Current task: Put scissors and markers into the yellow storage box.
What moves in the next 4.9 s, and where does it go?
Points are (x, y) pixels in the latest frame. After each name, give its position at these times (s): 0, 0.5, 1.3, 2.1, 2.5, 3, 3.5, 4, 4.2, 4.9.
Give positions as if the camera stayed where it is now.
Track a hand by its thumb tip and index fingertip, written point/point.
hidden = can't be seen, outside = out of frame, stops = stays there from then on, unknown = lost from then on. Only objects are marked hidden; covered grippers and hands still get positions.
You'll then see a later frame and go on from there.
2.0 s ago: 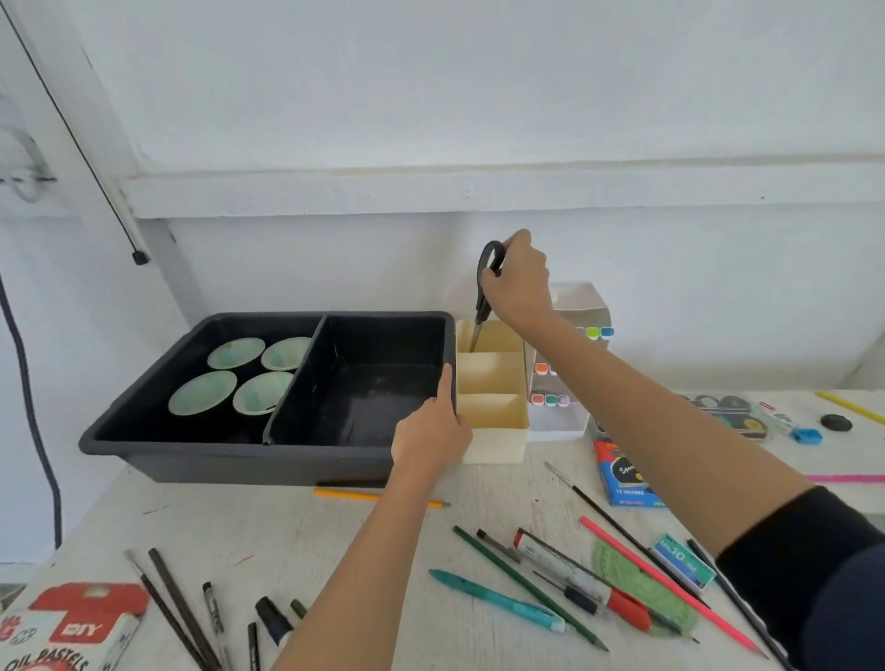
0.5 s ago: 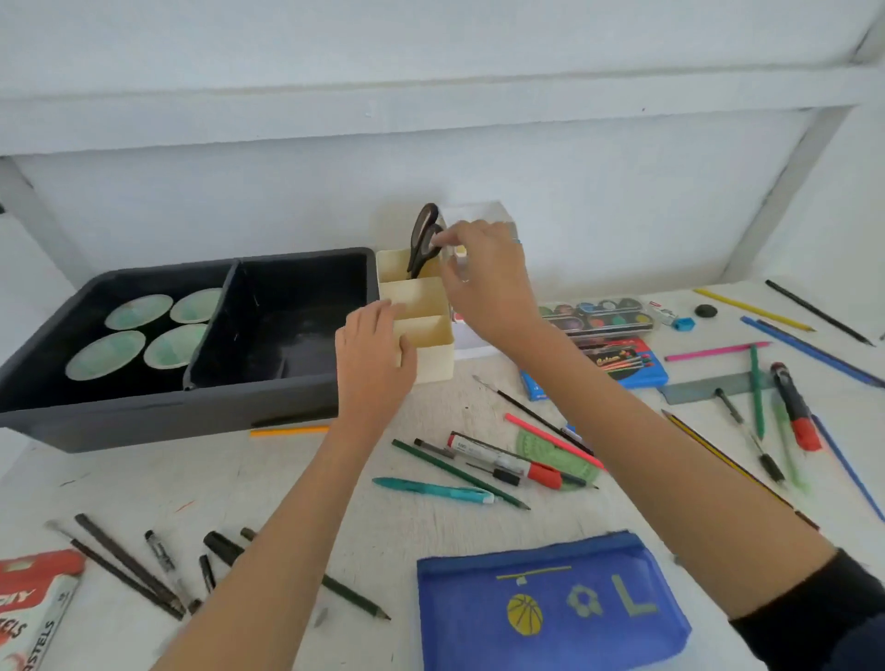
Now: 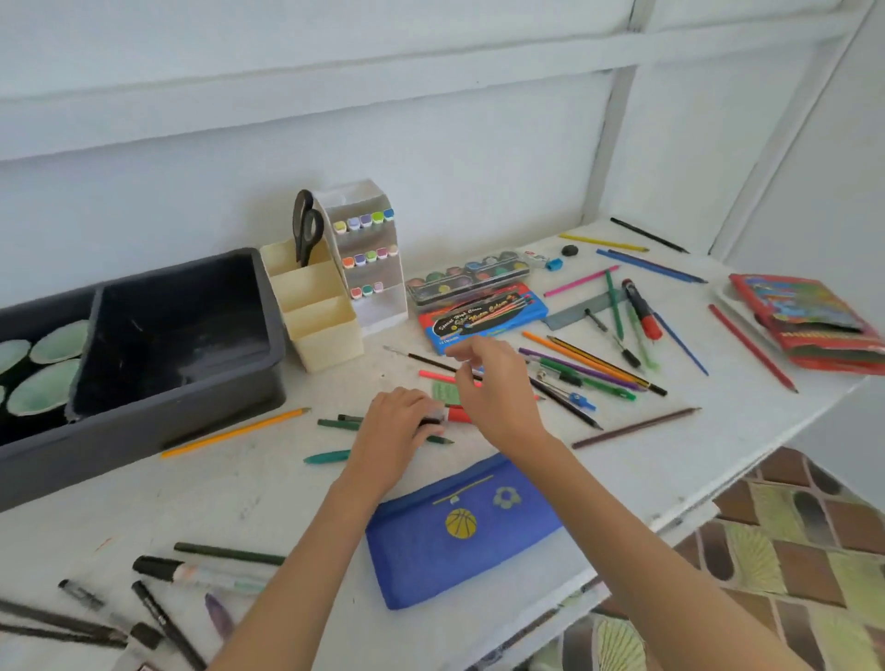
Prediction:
white marker with red cap: (445, 414) (489, 356) (565, 297) (329, 272) (280, 267) (285, 293) stops
black marker with red cap: (642, 309) (642, 309) (650, 298) (395, 263) (318, 266) (312, 278) (306, 289) stops
white marker with black cap: (201, 576) (201, 576) (201, 576) (201, 576) (201, 576) (201, 576) (201, 576) (201, 576) (192, 573) (230, 496)
left hand: (438, 437)/(440, 421) (482, 368)/(480, 357) (578, 301)/(570, 284) (328, 262)/(314, 242) (290, 264)/(279, 258) (284, 296)/(280, 272) (228, 374)/(234, 346) (96, 658)/(80, 619) outside outside/(39, 665)
right hand: (467, 366)/(447, 353) (574, 365)/(555, 351) (656, 300)/(664, 310) (407, 239)/(407, 223) (319, 259)/(316, 252) (318, 302)/(295, 269) (294, 344)/(283, 325) (243, 532)/(225, 535) (184, 581)/(187, 567) (219, 518)/(171, 414)

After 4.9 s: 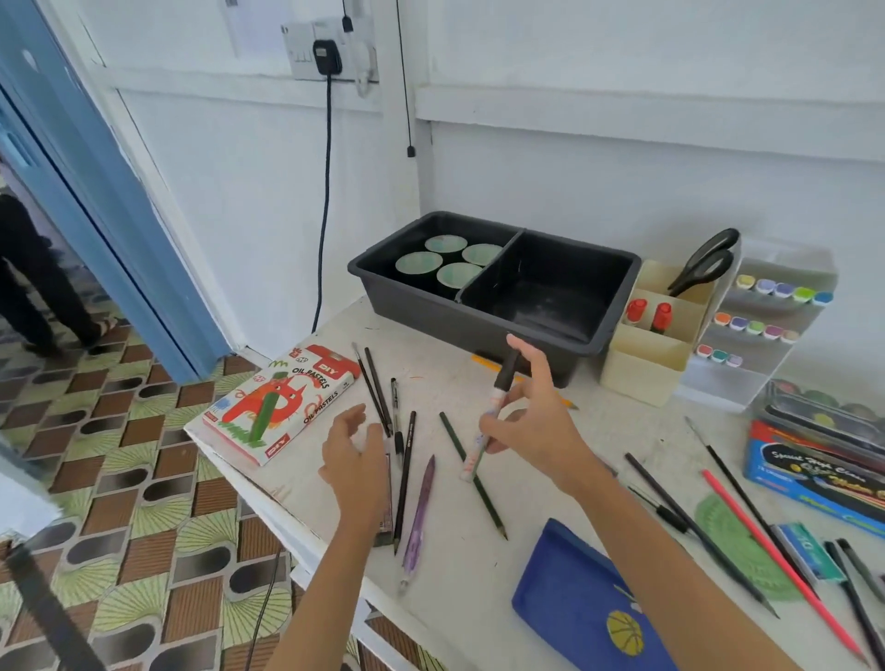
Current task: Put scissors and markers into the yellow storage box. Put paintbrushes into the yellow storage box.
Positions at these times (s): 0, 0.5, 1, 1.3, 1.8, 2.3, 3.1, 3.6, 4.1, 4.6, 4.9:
white marker with black cap: (491, 412) (673, 360) (736, 308) (697, 317) (667, 313) stops
clear pen with black grip: (643, 498) (643, 498) (643, 498) (643, 498) (643, 498) (643, 498) (529, 441) (455, 421) (564, 397) (731, 352) (691, 362)
clear pen with black grip: (397, 418) (397, 418) (397, 418) (397, 418) (397, 418) (397, 418) (397, 418) (392, 398) (499, 335) (636, 323) (650, 342)
left hand: (374, 421)/(369, 404) (599, 326)/(595, 301) (633, 348)/(612, 297) (631, 351)/(614, 296) (630, 353)/(614, 297) (617, 385)/(626, 323) (456, 442)/(464, 424) (401, 419)/(395, 408) (506, 357)/(502, 342) (645, 332)/(646, 316) (660, 351)/(662, 343)
right hand: (477, 418)/(505, 334) (689, 334)/(726, 299) (730, 302)/(750, 303) (683, 311)/(706, 297) (673, 329)/(676, 311) (649, 445)/(643, 438) (540, 453)/(540, 447) (465, 445)/(464, 443) (547, 401)/(578, 370) (724, 343)/(722, 340) (682, 358)/(686, 345)

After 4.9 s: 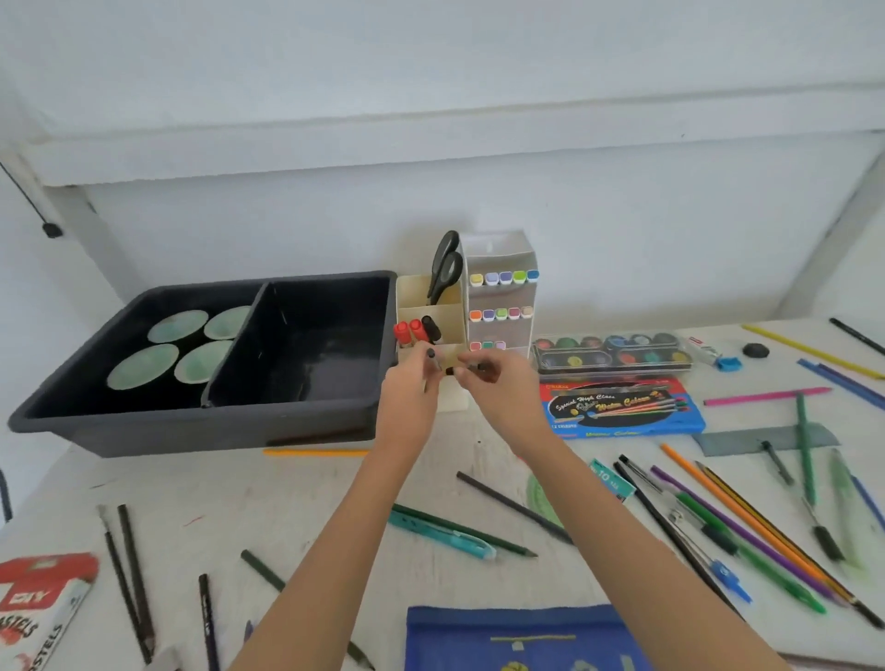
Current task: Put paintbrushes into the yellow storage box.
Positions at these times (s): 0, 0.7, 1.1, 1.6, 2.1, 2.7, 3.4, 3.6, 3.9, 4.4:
clear pen with black grip: (429, 362) (453, 364) stops
clear pen with black grip: (680, 505) (680, 505) (680, 505) (692, 509) (740, 468) (550, 419) (402, 341) (413, 355) (435, 360) (436, 366)
clear pen with black grip: (803, 501) (803, 501) (803, 501) (803, 501) (779, 465) (624, 427) (448, 336) (443, 353) (447, 364) (448, 366)
left hand: (440, 368)/(439, 358) (528, 423)/(527, 386) (653, 475)/(657, 441) (654, 484)/(668, 483) (720, 432)/(725, 416) (527, 370)/(522, 348) (407, 332)/(409, 320) (417, 356)/(423, 343) (423, 371)/(431, 347) (503, 407)/(512, 378)
right hand: (458, 369)/(457, 354) (578, 435)/(559, 402) (772, 512)/(753, 484) (843, 499)/(818, 481) (773, 467)/(775, 446) (602, 396)/(613, 352) (454, 318)/(472, 310) (441, 347)/(452, 341) (443, 367)/(436, 345) (536, 418)/(518, 394)

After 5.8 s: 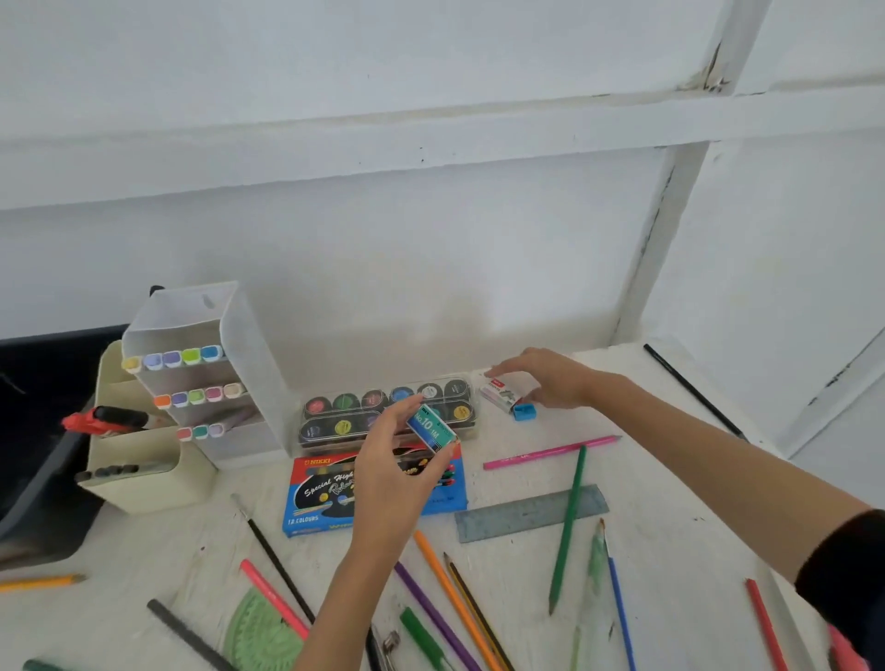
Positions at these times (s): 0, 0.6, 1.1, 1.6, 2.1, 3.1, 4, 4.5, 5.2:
teal-sleeved eraser: (431, 427) (392, 453) (254, 498) (214, 497) (176, 529) hidden (252, 435) stops
white eraser with red label: (499, 392) (506, 380) (326, 470) (245, 465) (227, 453) (279, 470) hidden hidden (227, 443)
left hand: (456, 447)/(426, 396) (412, 469)/(392, 426) (271, 513)/(253, 476) (215, 536)/(209, 495) (186, 556)/(175, 524) (139, 443)/(154, 399) (153, 362)/(181, 334) (163, 360)/(181, 333) (132, 560)/(180, 516)
right hand: (525, 399)/(489, 371) (495, 402)/(490, 368) (327, 496)/(319, 452) (230, 480)/(237, 442) (224, 459)/(228, 441) (252, 471)/(256, 457) (253, 450)/(247, 434) (240, 464)/(244, 435) (279, 639)/(246, 625)

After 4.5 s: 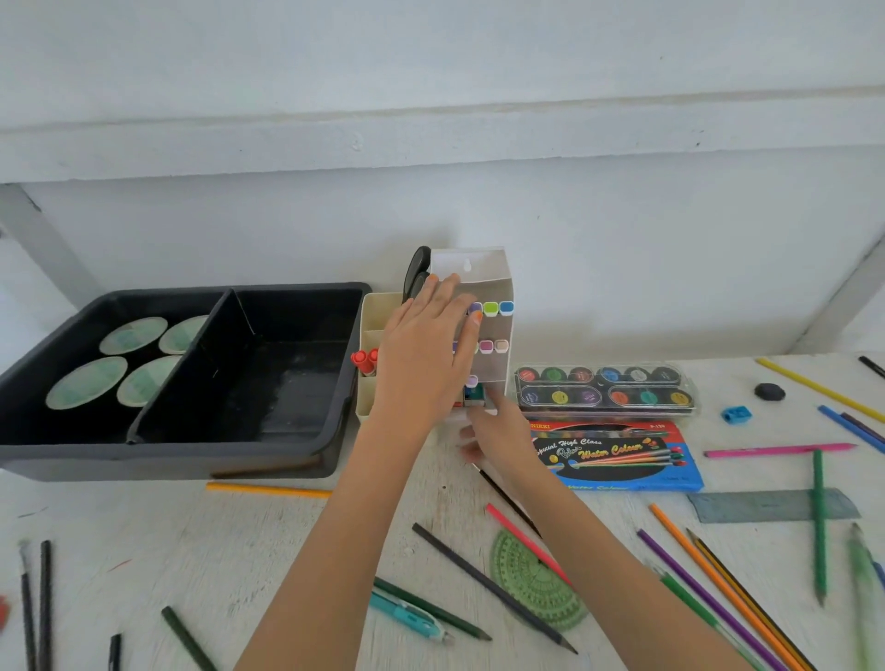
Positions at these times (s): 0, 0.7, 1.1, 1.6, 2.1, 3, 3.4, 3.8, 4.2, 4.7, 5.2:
black paintbrush: (507, 501) (507, 501) (507, 501) (556, 540) (720, 592) outside outside (152, 645) (225, 614) (455, 560) (824, 648)
black paintbrush: (28, 611) (28, 611) (28, 611) (28, 611) (28, 611) (28, 611) (28, 611) (36, 581) outside (376, 533) (596, 658)
left hand: (475, 309)/(471, 288) (488, 477)/(504, 448) (447, 548)/(477, 540) (485, 582)/(519, 586) (634, 647)/(683, 658) outside outside (28, 629)/(27, 611) outside/(2, 614) (368, 580)/(393, 575) (597, 639)/(648, 663)
right hand: (478, 417)/(472, 392) (576, 575)/(544, 556) (565, 526)/(561, 505) (582, 566)/(576, 549) outside/(750, 660) outside outside outside (198, 664)/(204, 660) (475, 642)/(466, 634) outside

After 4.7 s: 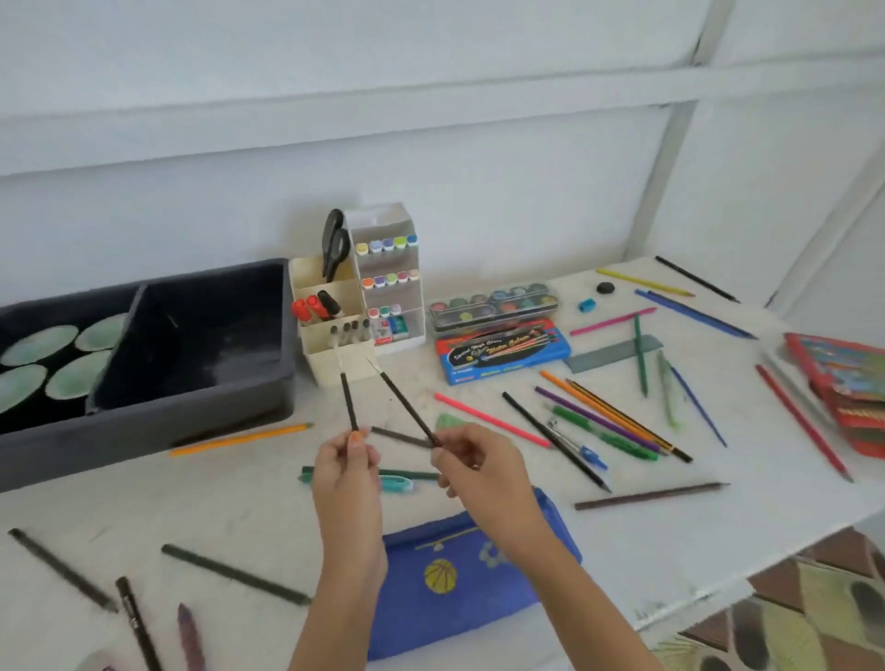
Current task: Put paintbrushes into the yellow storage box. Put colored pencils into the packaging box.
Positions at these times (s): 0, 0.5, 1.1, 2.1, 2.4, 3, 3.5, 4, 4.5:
black paintbrush: (412, 412) (643, 398) (694, 382) (383, 208) (323, 180) (301, 232) (303, 256) hidden hidden
black paintbrush: (350, 408) (513, 440) (584, 438) (303, 241) (254, 198) (288, 243) (294, 260) hidden hidden
blue paintbrush: (696, 401) (696, 401) hidden (375, 204) (313, 179) (295, 240) (301, 266) hidden hidden
left hand: (352, 435)/(369, 428) (513, 425)/(544, 426) (592, 423)/(611, 422) (316, 247)/(299, 217) (264, 204)/(254, 191) (286, 253)/(290, 242) (288, 250)/(283, 222) (324, 241)/(332, 218) (634, 357)/(663, 345)
right hand: (437, 452)/(430, 445) (656, 421)/(645, 432) (704, 393)/(697, 408) (359, 246)/(359, 244) (306, 204)/(307, 201) (307, 257)/(308, 252) (297, 246)/(304, 233) (387, 239)/(370, 225) (732, 385)/(710, 369)

